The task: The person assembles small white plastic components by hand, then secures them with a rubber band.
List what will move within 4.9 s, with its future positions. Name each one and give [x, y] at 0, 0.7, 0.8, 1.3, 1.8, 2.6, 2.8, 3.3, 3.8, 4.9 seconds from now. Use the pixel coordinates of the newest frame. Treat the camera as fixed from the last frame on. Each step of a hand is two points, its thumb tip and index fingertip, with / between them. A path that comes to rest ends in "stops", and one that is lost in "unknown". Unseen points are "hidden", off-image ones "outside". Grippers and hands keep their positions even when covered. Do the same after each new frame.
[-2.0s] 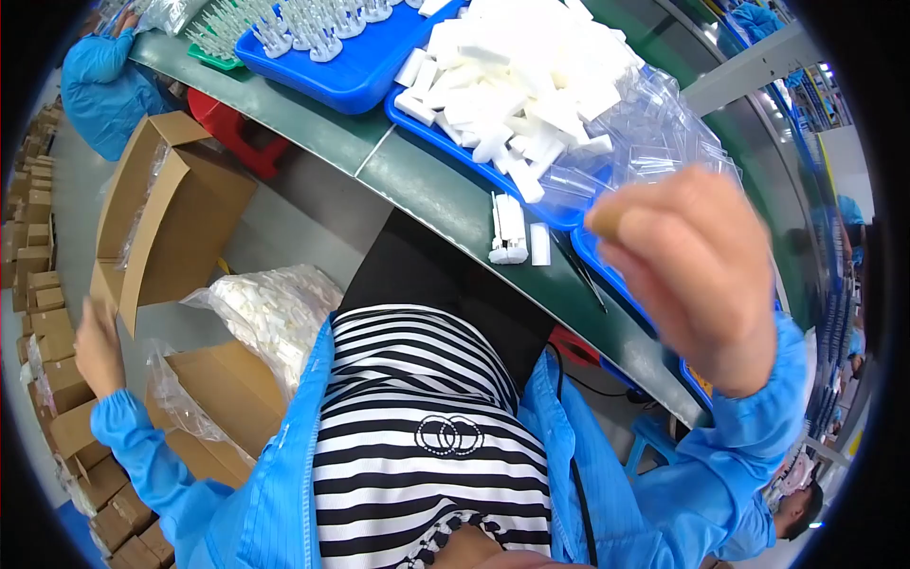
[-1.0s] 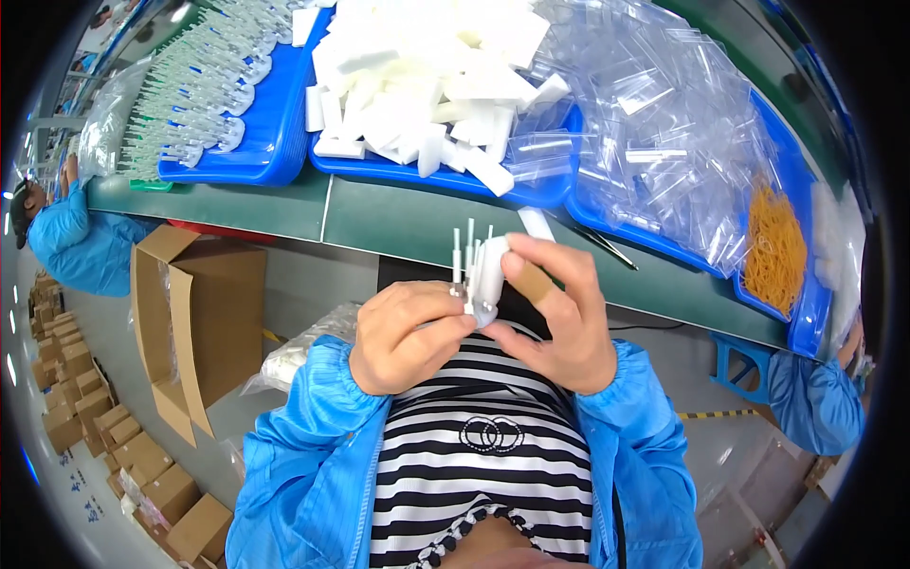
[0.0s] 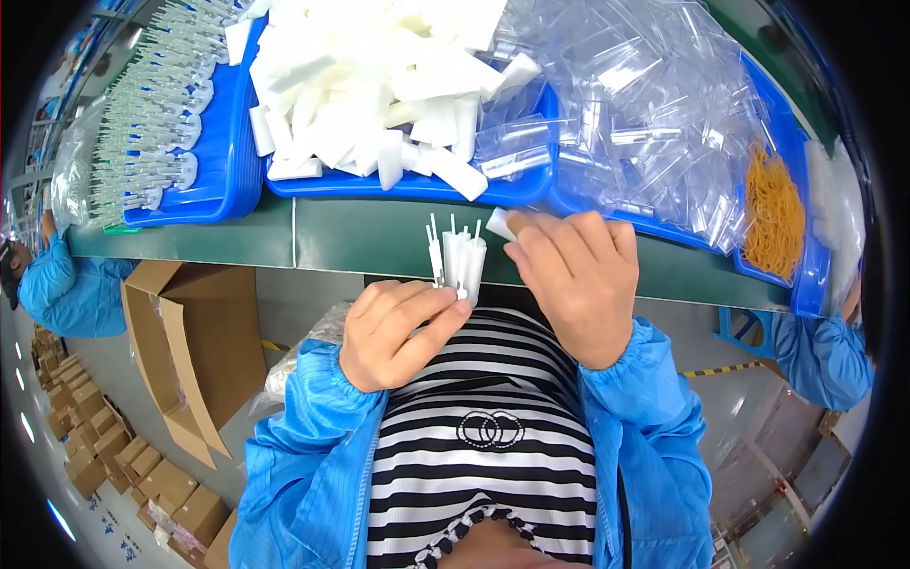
white pronged plastic assembly: [458, 262] [460, 257] [443, 267] [435, 305] [439, 298] [537, 255] [533, 244] [533, 264] [527, 274] [516, 280]
white foam piece: [503, 225] hidden hidden hidden [509, 344] [556, 303] [519, 306] [596, 270] [564, 256] [546, 268]
left hand: [448, 317]/[465, 304] [466, 313]/[482, 289] [451, 323]/[461, 308] [437, 331]/[449, 328] [436, 330]/[452, 320] [493, 325]/[508, 312] [487, 319]/[504, 301] [493, 329]/[514, 311] [492, 329]/[516, 319] [480, 330]/[502, 318]
right hand: [531, 249]/[523, 219] [516, 268]/[493, 234] [533, 312]/[522, 290] [483, 273]/[475, 254] [514, 345]/[496, 318] [540, 305]/[537, 266] [523, 317]/[498, 275] [591, 272]/[604, 227] [574, 257]/[571, 219] [577, 250]/[561, 220]

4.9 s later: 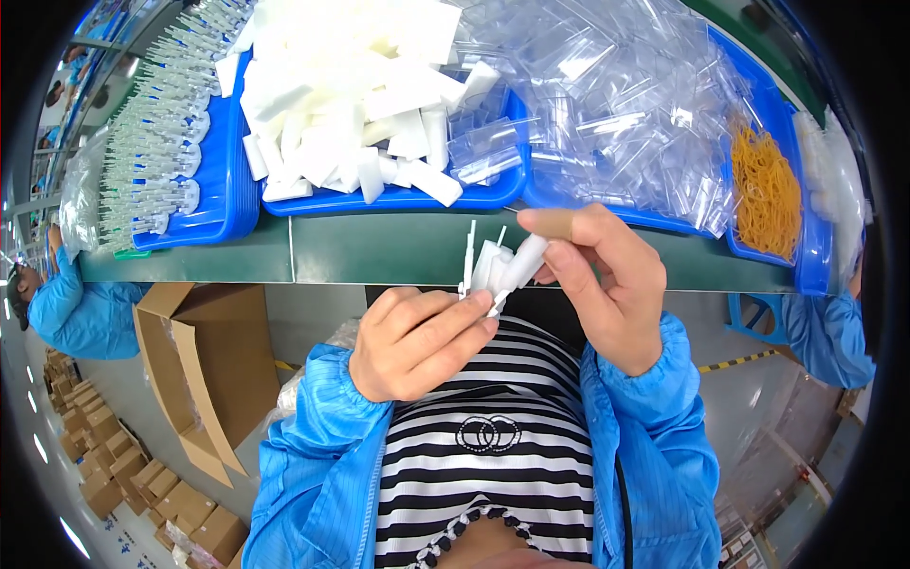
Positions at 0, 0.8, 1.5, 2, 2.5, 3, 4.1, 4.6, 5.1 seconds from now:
white pronged plastic assembly: [486, 275] [476, 288] [446, 311] [464, 303] [418, 261] [424, 235] [449, 273] [430, 277] [381, 239]
white foam piece: [523, 263] [497, 294] [476, 314] hidden hidden hidden hidden hidden hidden
white foam piece: hidden hidden hidden hidden hidden [428, 91] [453, 272] [437, 292] hidden
left hand: [472, 331]/[490, 317] [451, 315]/[450, 311] [418, 342]/[394, 317] [434, 320]/[418, 307] [410, 321]/[417, 296] [420, 293]/[430, 271] [446, 330]/[477, 315] [444, 319]/[411, 304] [390, 276]/[377, 274]
right hand: [553, 244]/[534, 216] [503, 310]/[481, 297] [492, 330]/[493, 281] [496, 330]/[503, 306] [454, 137]/[422, 93] [460, 104]/[420, 70] [490, 252]/[464, 220] [456, 281]/[435, 258] [374, 102]/[361, 62]

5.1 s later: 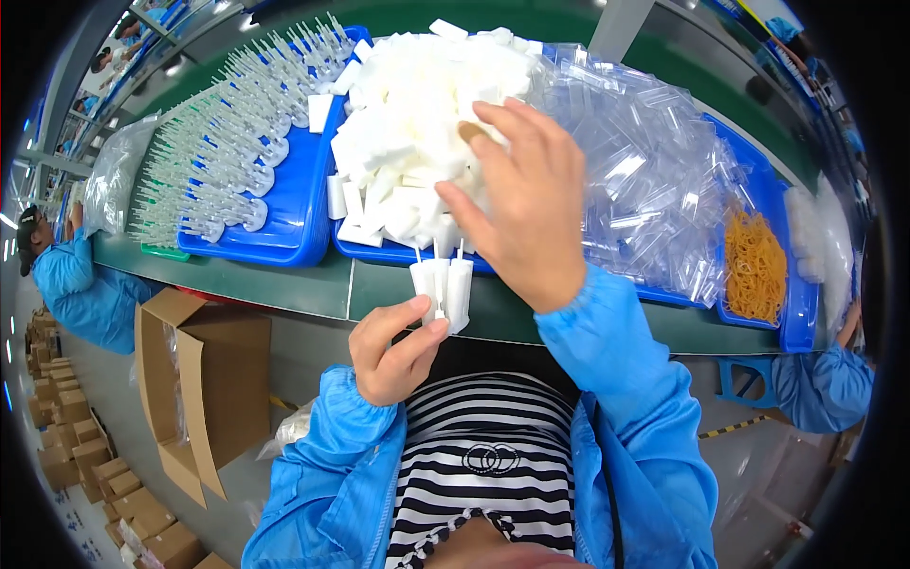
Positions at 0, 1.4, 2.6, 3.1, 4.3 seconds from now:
white pronged plastic assembly: [442, 292] [433, 302] [484, 316] [491, 300] [485, 305]
white foam piece: hidden hidden [512, 268] [510, 273] [484, 287]
left hand: [440, 325]/[441, 319] [426, 330]/[434, 329] [467, 349]/[488, 345] [475, 345]/[500, 335] [469, 336]/[473, 331]
right hand: [466, 177]/[466, 142] [438, 219]/[423, 207] [538, 265]/[519, 234] [533, 256]/[523, 239] [498, 310]/[493, 295]

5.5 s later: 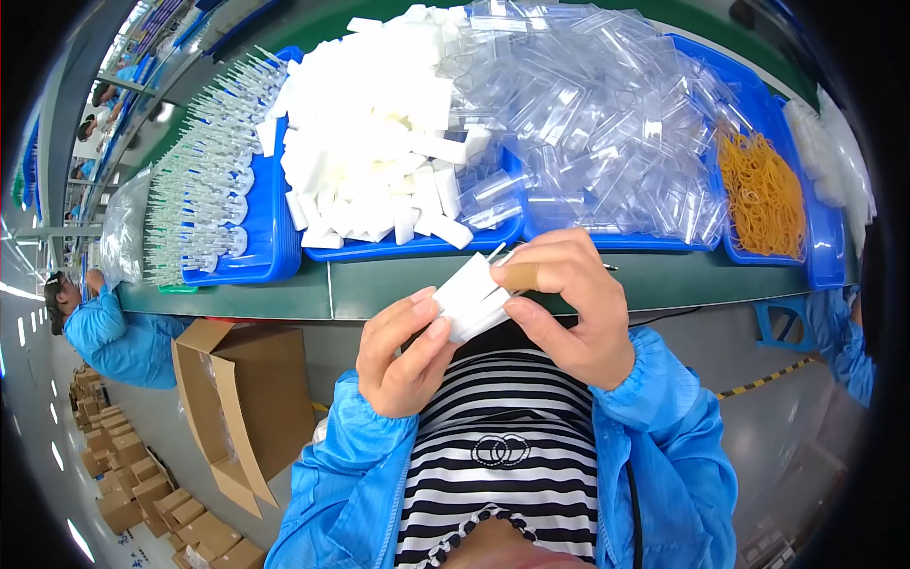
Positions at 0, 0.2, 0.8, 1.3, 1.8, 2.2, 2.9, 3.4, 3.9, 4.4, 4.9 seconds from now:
white pronged plastic assembly: [471, 300] [472, 297] [470, 301] [467, 296] [471, 287] [477, 281] [462, 283] [463, 286] [462, 295] stops
clear plastic sleeve: hidden hidden hidden hidden [507, 200] [521, 249] [510, 273] [506, 277] [501, 283] stops
left hand: [456, 326]/[449, 320] [462, 331]/[436, 311] [474, 338]/[455, 293] [477, 331]/[466, 292] [481, 317]/[470, 282] [486, 308]/[476, 272] [481, 308]/[471, 273] [479, 309]/[468, 278] [478, 316]/[472, 290] [475, 316]/[467, 286] [473, 320]/[468, 281]
right hand: [510, 306]/[503, 276] [505, 314]/[507, 258] [495, 329]/[497, 289] [530, 229]/[505, 196] [522, 225]/[495, 181] [526, 261]/[523, 201] [531, 282]/[507, 247] [515, 285]/[495, 251] [494, 288]/[487, 248] [488, 295]/[478, 256] [491, 296]/[482, 260]

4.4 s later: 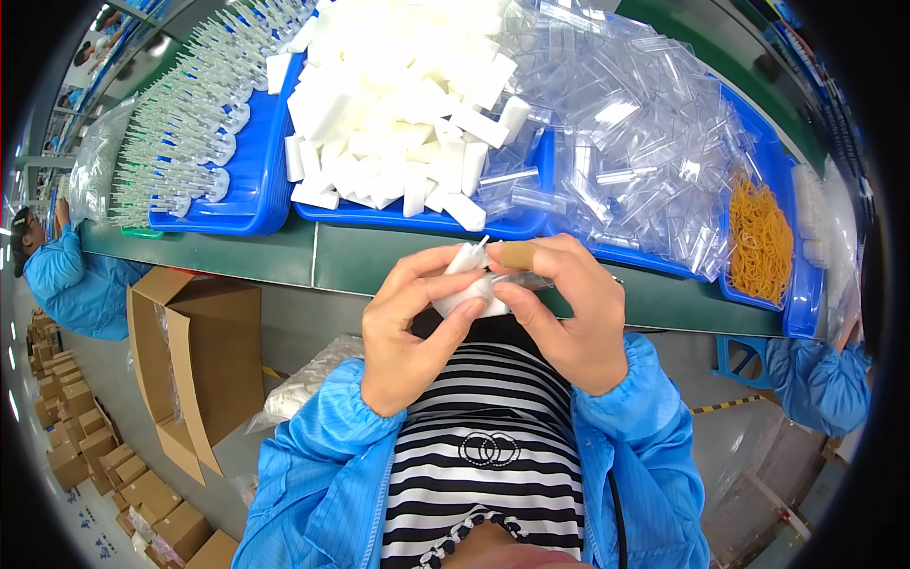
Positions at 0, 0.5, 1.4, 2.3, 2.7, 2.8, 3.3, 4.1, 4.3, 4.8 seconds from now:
white pronged plastic assembly: [471, 284] [480, 282] [510, 299] [488, 280] [491, 281] [492, 276] [499, 286] [486, 283] [497, 290] [472, 283]
clear plastic sleeve: [515, 286] [520, 281] [530, 316] [501, 294] [505, 293] [507, 288] hidden hidden hidden hidden
clear plastic sleeve: hidden hidden hidden hidden hidden hidden [552, 266] [532, 293] [544, 288] [513, 287]
left hand: [479, 306]/[479, 273] [479, 310]/[484, 269] [483, 346]/[473, 314] [482, 317]/[482, 279] [488, 311]/[488, 276] [486, 309]/[485, 275] [490, 322]/[495, 284] [485, 300]/[482, 278] [484, 312]/[483, 289] [457, 314]/[458, 277]
right hand: [504, 287]/[502, 244] [512, 290]/[511, 250] [527, 331]/[555, 288] [562, 246]/[564, 223] [558, 216]/[541, 183] [561, 222]/[553, 191] [549, 279]/[568, 223] [523, 304]/[558, 264] [538, 291]/[565, 255] [506, 300]/[525, 260]

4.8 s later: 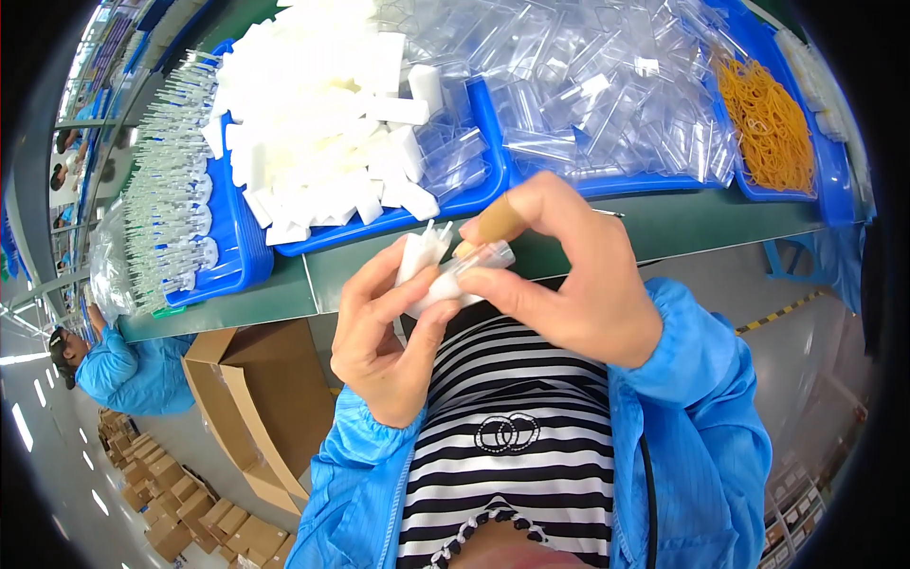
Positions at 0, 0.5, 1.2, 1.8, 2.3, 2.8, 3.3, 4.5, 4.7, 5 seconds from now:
white pronged plastic assembly: [441, 273] [447, 281] [461, 293] [430, 269] [441, 270] [438, 262] [445, 271] [446, 285] [456, 281] [459, 285]
clear plastic sleeve: [476, 267] [480, 284] [485, 312] hidden hidden hidden hidden hidden hidden hidden
clear plastic sleeve: hidden hidden hidden hidden [458, 204] [483, 252] [502, 274] [478, 292] [487, 290] [491, 298]
left hand: [446, 304]/[429, 270] [435, 334]/[396, 301] [464, 333]/[451, 290] [438, 299]/[422, 265] [446, 303]/[432, 271] [444, 296]/[429, 264] [460, 296]/[445, 273] [447, 341]/[396, 288] [458, 337]/[415, 291] [461, 336]/[434, 295]
right hand: [474, 283]/[480, 234] [480, 302]/[490, 235] [502, 328]/[492, 288] [488, 205]/[452, 180] [472, 216]/[448, 153] [482, 268]/[488, 213] [492, 289]/[504, 243] [490, 311]/[487, 254] [489, 301]/[484, 252] [486, 316]/[491, 277]

